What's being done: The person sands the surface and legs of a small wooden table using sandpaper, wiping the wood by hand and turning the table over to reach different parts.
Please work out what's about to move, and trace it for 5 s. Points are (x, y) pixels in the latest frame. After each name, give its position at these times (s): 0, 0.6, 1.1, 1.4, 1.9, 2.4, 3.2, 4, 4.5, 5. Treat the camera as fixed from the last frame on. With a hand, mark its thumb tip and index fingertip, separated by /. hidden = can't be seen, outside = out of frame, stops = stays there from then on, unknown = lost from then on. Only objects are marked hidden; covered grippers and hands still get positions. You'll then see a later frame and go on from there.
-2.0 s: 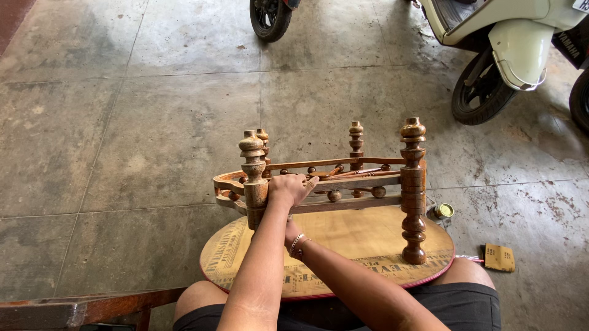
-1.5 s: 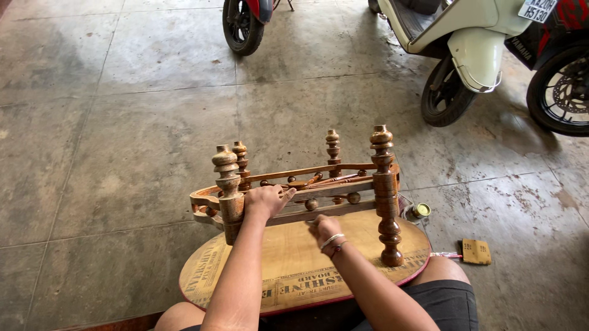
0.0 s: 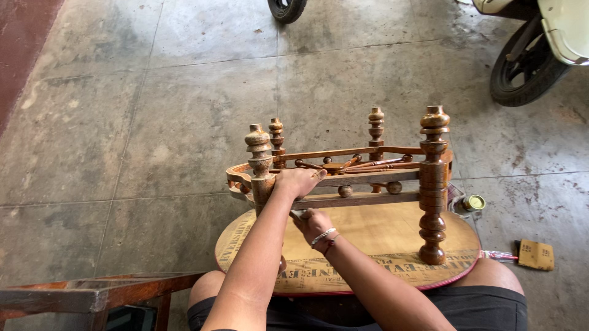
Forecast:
small oval wooden table: (346, 207) (343, 207) (344, 208) (345, 205) (343, 209) (342, 202) (349, 204) (341, 184) (342, 190) (341, 198)
small folded piece of sandpaper: (297, 216) (395, 208) (388, 226) (399, 246) (386, 261) (380, 260) (389, 265) (380, 194) (386, 231) (387, 263)
left hand: (325, 173)/(313, 175) (327, 171)/(317, 173) (331, 176)/(311, 179) (332, 190)/(311, 174) (319, 300)/(304, 263) (296, 267)/(303, 266) (293, 268)/(301, 268) (305, 207)/(294, 204) (308, 243)/(296, 236) (321, 282)/(295, 266)
right hand: (303, 212)/(300, 210) (401, 202)/(399, 196) (383, 232)/(381, 220) (393, 249)/(395, 235) (372, 283)/(380, 256) (381, 265)/(376, 255) (390, 267)/(385, 259) (370, 206)/(385, 200) (374, 235)/(386, 230) (375, 272)/(385, 260)

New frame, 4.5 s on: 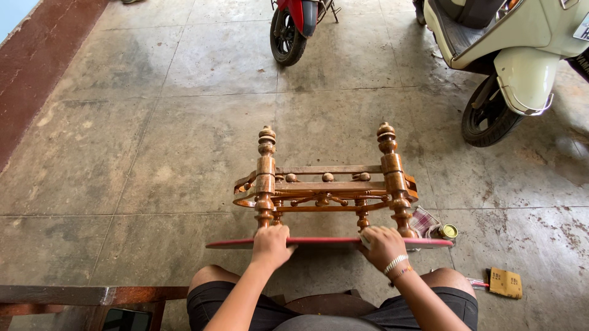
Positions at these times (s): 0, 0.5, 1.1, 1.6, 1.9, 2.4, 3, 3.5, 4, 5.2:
small oval wooden table: (327, 202) (326, 210) (326, 212) (324, 213) (326, 216) (326, 214) (325, 210) (325, 214) (329, 213) (345, 208)
small folded piece of sandpaper: (365, 240) (365, 270) (371, 260) (331, 225) (300, 191) (299, 192) (367, 225) hidden hidden hidden
left hand: (295, 250)/(284, 243) (305, 285)/(282, 271) (304, 280)/(288, 258) (305, 280)/(287, 260) (303, 281)/(288, 258) (304, 277)/(289, 259) (302, 277)/(290, 253) (300, 282)/(290, 262) (284, 261)/(293, 259) (248, 224)/(248, 224)
right hand: (355, 244)/(365, 240) (355, 278)/(364, 268) (370, 262)/(370, 255) (327, 224)/(331, 222) (302, 191)/(304, 192) (298, 194)/(299, 193) (363, 227)/(366, 223) (421, 219)/(414, 216) (409, 215)/(392, 219) (374, 199)/(357, 209)

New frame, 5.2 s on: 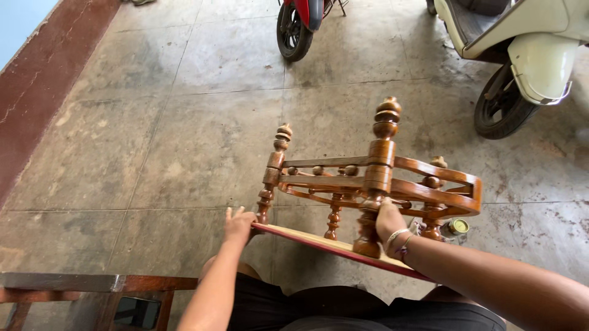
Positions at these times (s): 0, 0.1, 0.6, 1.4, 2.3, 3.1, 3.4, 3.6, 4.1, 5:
small oval wooden table: (354, 207) (353, 207) (352, 225) (352, 232) (346, 228) (337, 222) (339, 215) (343, 216) (337, 225) (343, 225)
small folded piece of sandpaper: hidden hidden (349, 228) (430, 189) (423, 179) (420, 202) (414, 194) (417, 199) (410, 205) (425, 187)
left hand: (255, 221)/(255, 221) (243, 218)/(248, 206) (357, 170)/(349, 164) (352, 182)/(346, 173) (358, 185)/(352, 177) (346, 225)/(336, 211) (346, 221)/(337, 211) (343, 228)/(339, 210) (341, 231)/(335, 223) (352, 241)/(345, 245)
right hand: (384, 199)/(366, 209) (376, 200)/(359, 211) (345, 225)/(341, 233) (440, 193)/(437, 190) (435, 180)/(430, 186) (430, 209)/(430, 213) (425, 201)/(425, 204) (426, 202)/(428, 206) (416, 210)/(418, 213) (433, 189)/(431, 195)

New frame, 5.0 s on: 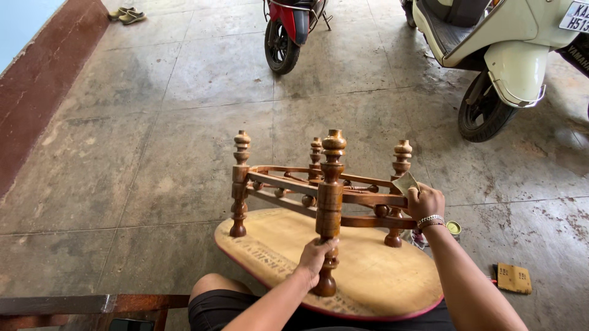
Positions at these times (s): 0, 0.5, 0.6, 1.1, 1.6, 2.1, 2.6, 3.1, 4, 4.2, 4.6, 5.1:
small folded piece of sandpaper: (406, 185) (404, 188) (408, 184) (380, 155) (332, 163) (330, 161) (339, 162) (334, 162) (332, 155) stops
left hand: (338, 239)/(333, 244) (336, 259)/(330, 263) (327, 258)/(308, 255) (340, 187)/(337, 175) (338, 187)/(339, 177) (336, 185)/(334, 173) (338, 191)/(335, 176) (337, 192)/(337, 180) (340, 193)/(339, 181) (340, 191)/(341, 178) (340, 190)/(343, 185) (341, 190)/(342, 185)
right hand: (413, 186)/(412, 193) (409, 193)/(408, 191) (413, 186)/(413, 194) (381, 157)/(376, 141) (317, 177)/(338, 147) (323, 176)/(332, 146) (339, 159)/(328, 159) (317, 169)/(333, 167) (310, 162)/(339, 146) (310, 172)/(350, 139) (306, 179)/(348, 141) (308, 168)/(352, 135)

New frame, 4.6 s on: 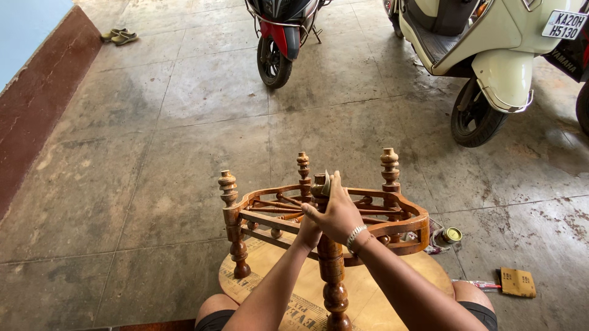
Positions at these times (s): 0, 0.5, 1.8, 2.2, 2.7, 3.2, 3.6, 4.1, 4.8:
small oval wooden table: (329, 253) (330, 251) (330, 248) (331, 251) (334, 252) (341, 248) (341, 248) (342, 245) (345, 244)
small folded piece of sandpaper: (327, 183) (328, 178) (325, 173) (336, 190) (328, 249) (300, 172) (316, 168) (310, 175) (309, 176)
left hand: (335, 214)/(338, 208) (336, 214)/(336, 208) (333, 212)/(333, 202) (336, 214)/(330, 204) (334, 252)/(322, 222) (304, 169)/(314, 170) (314, 155)/(334, 174) (306, 169)/(314, 185) (301, 175)/(311, 175)
right hand: (299, 206)/(339, 166) (301, 194)/(342, 158) (310, 199)/(332, 166) (341, 206)/(341, 194) (336, 248)/(338, 235) (317, 217)/(330, 201) stops

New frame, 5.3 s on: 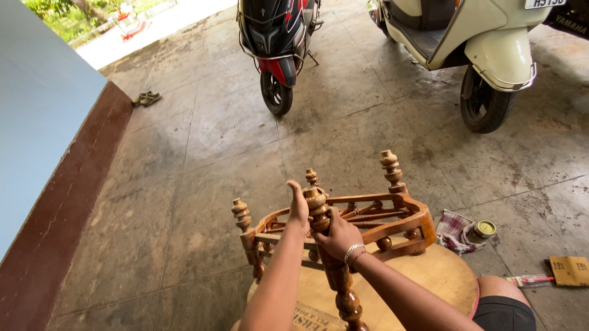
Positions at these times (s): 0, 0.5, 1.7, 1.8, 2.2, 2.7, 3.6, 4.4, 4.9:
left hand: (286, 180)/(322, 194) (288, 170)/(327, 194) (288, 198)/(313, 188) (292, 194)/(320, 192) (285, 178)/(321, 189) (292, 173)/(324, 190) (291, 181)/(321, 195) (300, 180)/(313, 184) (315, 172)/(323, 190)

